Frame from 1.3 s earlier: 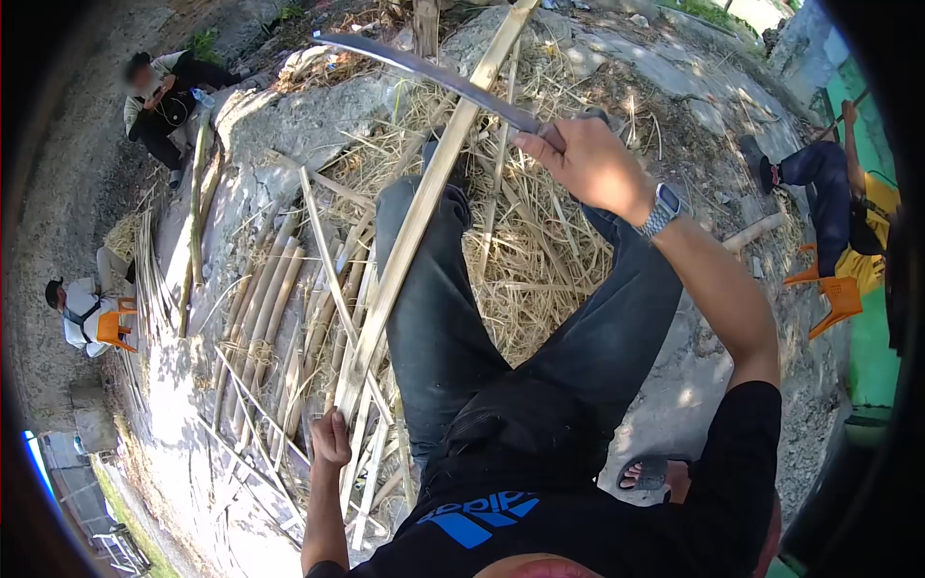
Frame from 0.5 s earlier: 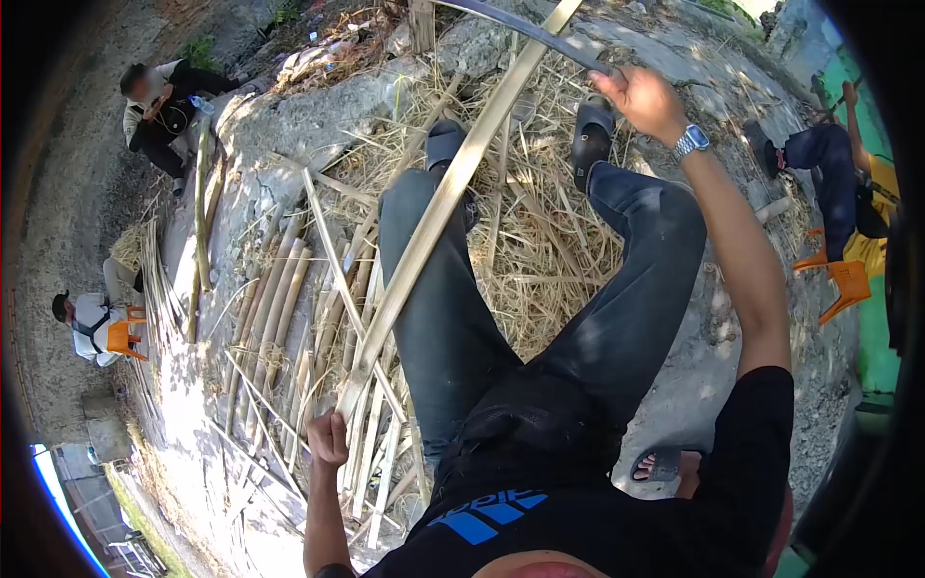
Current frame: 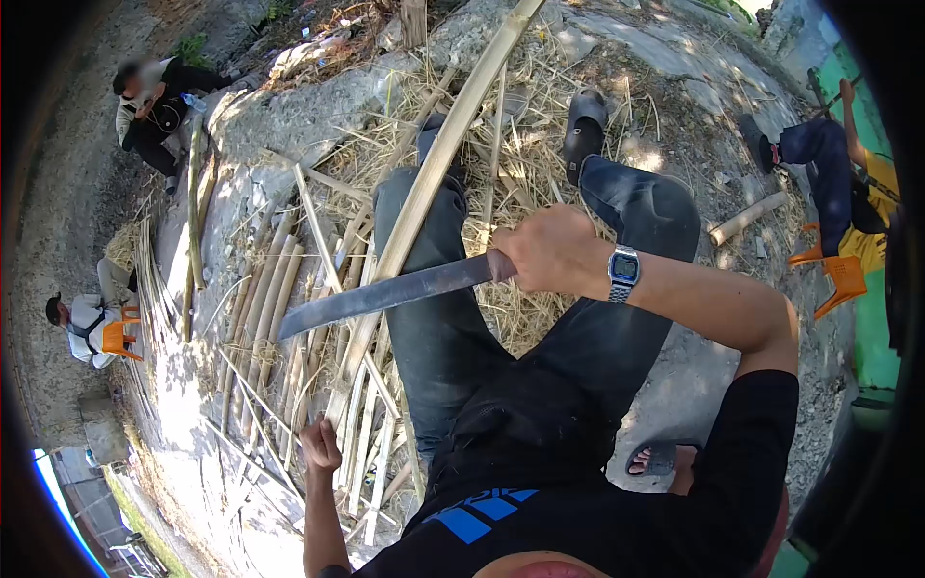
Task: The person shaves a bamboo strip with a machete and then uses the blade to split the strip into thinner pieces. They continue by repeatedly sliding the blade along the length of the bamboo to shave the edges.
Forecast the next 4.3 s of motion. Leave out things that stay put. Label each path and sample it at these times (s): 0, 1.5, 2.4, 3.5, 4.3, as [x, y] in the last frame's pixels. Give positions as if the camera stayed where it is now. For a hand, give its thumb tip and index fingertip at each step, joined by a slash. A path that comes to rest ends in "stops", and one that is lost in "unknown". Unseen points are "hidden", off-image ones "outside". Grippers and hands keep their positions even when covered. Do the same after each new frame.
machete: [419, 285] [562, 64] [382, 300] [437, 113] [481, 81]
long flat bamboo strip: [416, 207] [443, 218] [450, 193] [463, 188] [446, 228]
left hand: [325, 416]/[330, 434] [326, 431]/[324, 428] [375, 369]/[373, 380] [353, 391]/[354, 402] [315, 444]/[317, 453]
right hand: [521, 259]/[521, 245] [583, 125]/[600, 150] [485, 310]/[490, 285] [520, 175]/[535, 168] [561, 142]/[570, 137]

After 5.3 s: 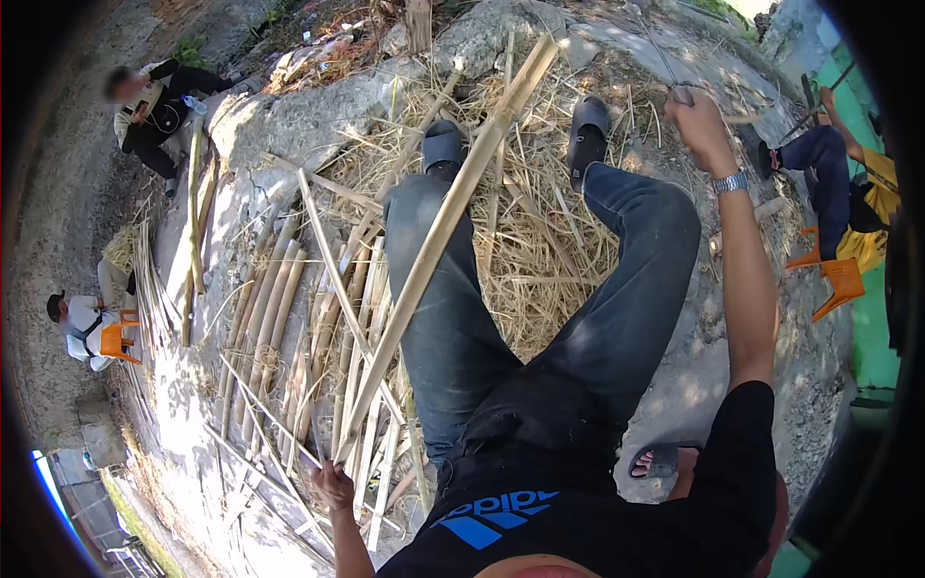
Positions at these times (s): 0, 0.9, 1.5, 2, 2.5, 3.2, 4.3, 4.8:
machete: [665, 65] [590, 89] [462, 141] [446, 140] [385, 337] [380, 274] [579, 64] [414, 276]
long flat bamboo strip: [438, 238] [472, 249] [444, 254] [445, 259] [455, 222] [436, 228] [422, 228] [421, 239]
left hand: [337, 459]/[337, 464] [381, 425]/[368, 421] [386, 426]/[399, 448] [388, 422]/[405, 449] [403, 355]/[409, 385] [421, 346]/[408, 356] [343, 422]/[341, 427] [355, 419]/[360, 444]
right hand: [668, 100]/[676, 112] [555, 120]/[588, 146] [534, 200]/[567, 209] [520, 201]/[559, 216] [461, 350]/[498, 327] [462, 286]/[504, 274] [600, 96]/[624, 139] [489, 291]/[523, 282]

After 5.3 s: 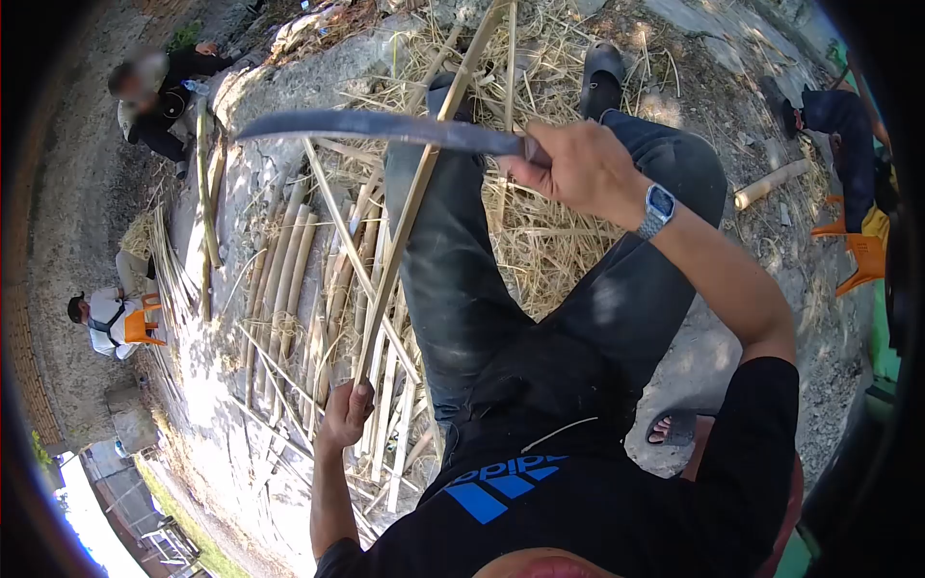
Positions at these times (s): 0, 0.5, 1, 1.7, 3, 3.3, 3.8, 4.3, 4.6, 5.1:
machete: [419, 130] [427, 136] [429, 115] outside [557, 35] [580, 33] [438, 115] [458, 64] [395, 229] [413, 212]
long flat bamboo strip: [416, 195] [427, 180] [412, 174] [407, 125] [447, 207] [477, 191] [463, 189] [439, 180] [476, 151] [506, 162]
left hand: [359, 382]/[365, 405] [364, 377]/[368, 399] [362, 376]/[374, 407] [382, 314]/[387, 323] [397, 319]/[421, 291] [368, 395]/[347, 375] [399, 310]/[388, 313] [402, 291]/[399, 305] [400, 308]/[395, 325] [342, 362]/[345, 369]
right hand: [506, 163]/[548, 154] [510, 159]/[551, 147] [518, 118]/[562, 122] [562, 33]/[586, 63] [506, 117]/[514, 110] [528, 96]/[540, 99] [513, 188]/[546, 200] [511, 128]/[554, 138] [478, 234]/[514, 212] [500, 221]/[540, 194]

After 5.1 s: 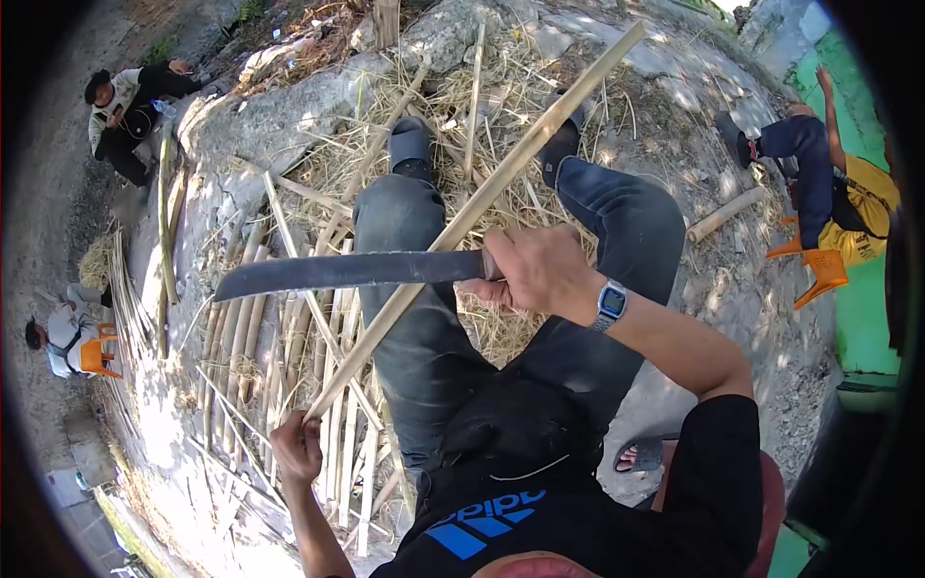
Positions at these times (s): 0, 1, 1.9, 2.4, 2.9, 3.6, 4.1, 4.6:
machete: [383, 269] [665, 38] [491, 87] [469, 105] [403, 174] [390, 184] [381, 277] [545, 145]
long flat bamboo strip: [470, 214] [361, 170] [363, 257] [384, 263] [411, 277] [401, 286] [411, 295] [335, 292]
left hand: [310, 414]/[313, 421] [294, 419]/[303, 439] [284, 351]/[257, 325] [321, 352]/[303, 361] [364, 363]/[364, 372] [368, 377]/[375, 406] [387, 383]/[384, 407] [340, 378]/[328, 399]
right hand: [469, 278]/[507, 251] [648, 65]/[645, 92] [526, 209]/[546, 170] [506, 186]/[548, 164] [498, 249]/[541, 260] [455, 232]/[505, 227] [463, 283]/[505, 263] [550, 185]/[560, 212]

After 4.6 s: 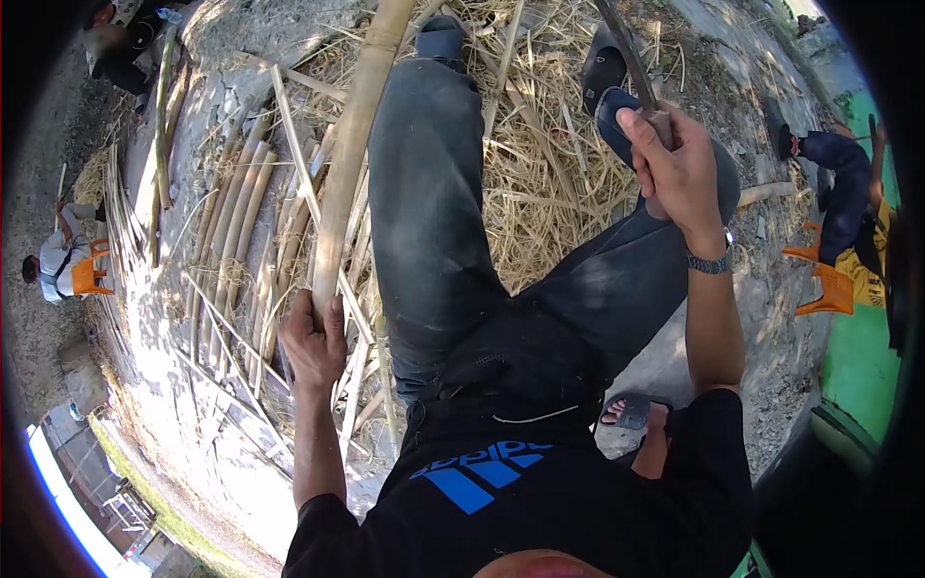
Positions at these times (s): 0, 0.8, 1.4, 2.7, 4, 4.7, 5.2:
machete: [629, 58] [578, 115] [550, 102] [480, 111] [470, 113] [497, 82] [558, 73]
long flat bamboo strip: [341, 188] [370, 214] [385, 210] [382, 221] [374, 223] [366, 227] [350, 213]
left hand: [337, 291]/[321, 315] [328, 281]/[300, 287] [344, 286]/[314, 294] [336, 288]/[297, 303] [326, 290]/[302, 298] [325, 285]/[297, 307] [314, 284]/[304, 287]
right hand: [630, 102]/[628, 136] [572, 166]/[569, 199] [566, 144]/[565, 201] [524, 179]/[529, 233] [512, 177]/[519, 227] [536, 139]/[534, 200] [575, 158]/[558, 185]

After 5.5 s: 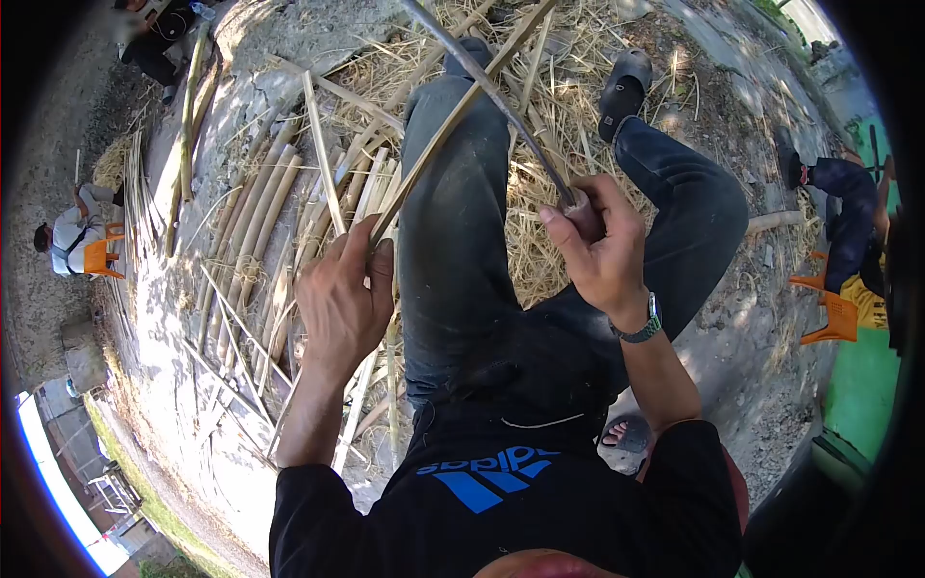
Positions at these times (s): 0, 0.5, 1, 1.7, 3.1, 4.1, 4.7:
machete: [499, 101] [468, 117] [407, 174] [451, 77] [558, 49] [584, 72] [495, 88]
long flat bamboo strip: [402, 195] [420, 210] [415, 211] [438, 216] [421, 215] [410, 220] [415, 221]
left hand: [383, 240]/[371, 217] [406, 262]/[405, 240] [404, 248]/[432, 241] [415, 249]/[416, 290] [363, 290]/[369, 327] [352, 276]/[347, 299] [359, 276]/[354, 301]
right hand: [544, 206]/[571, 193] [533, 221]/[569, 204] [500, 225]/[540, 206] [530, 145]/[568, 152] [610, 130]/[616, 129] [584, 140]/[591, 147] [542, 166]/[554, 183]

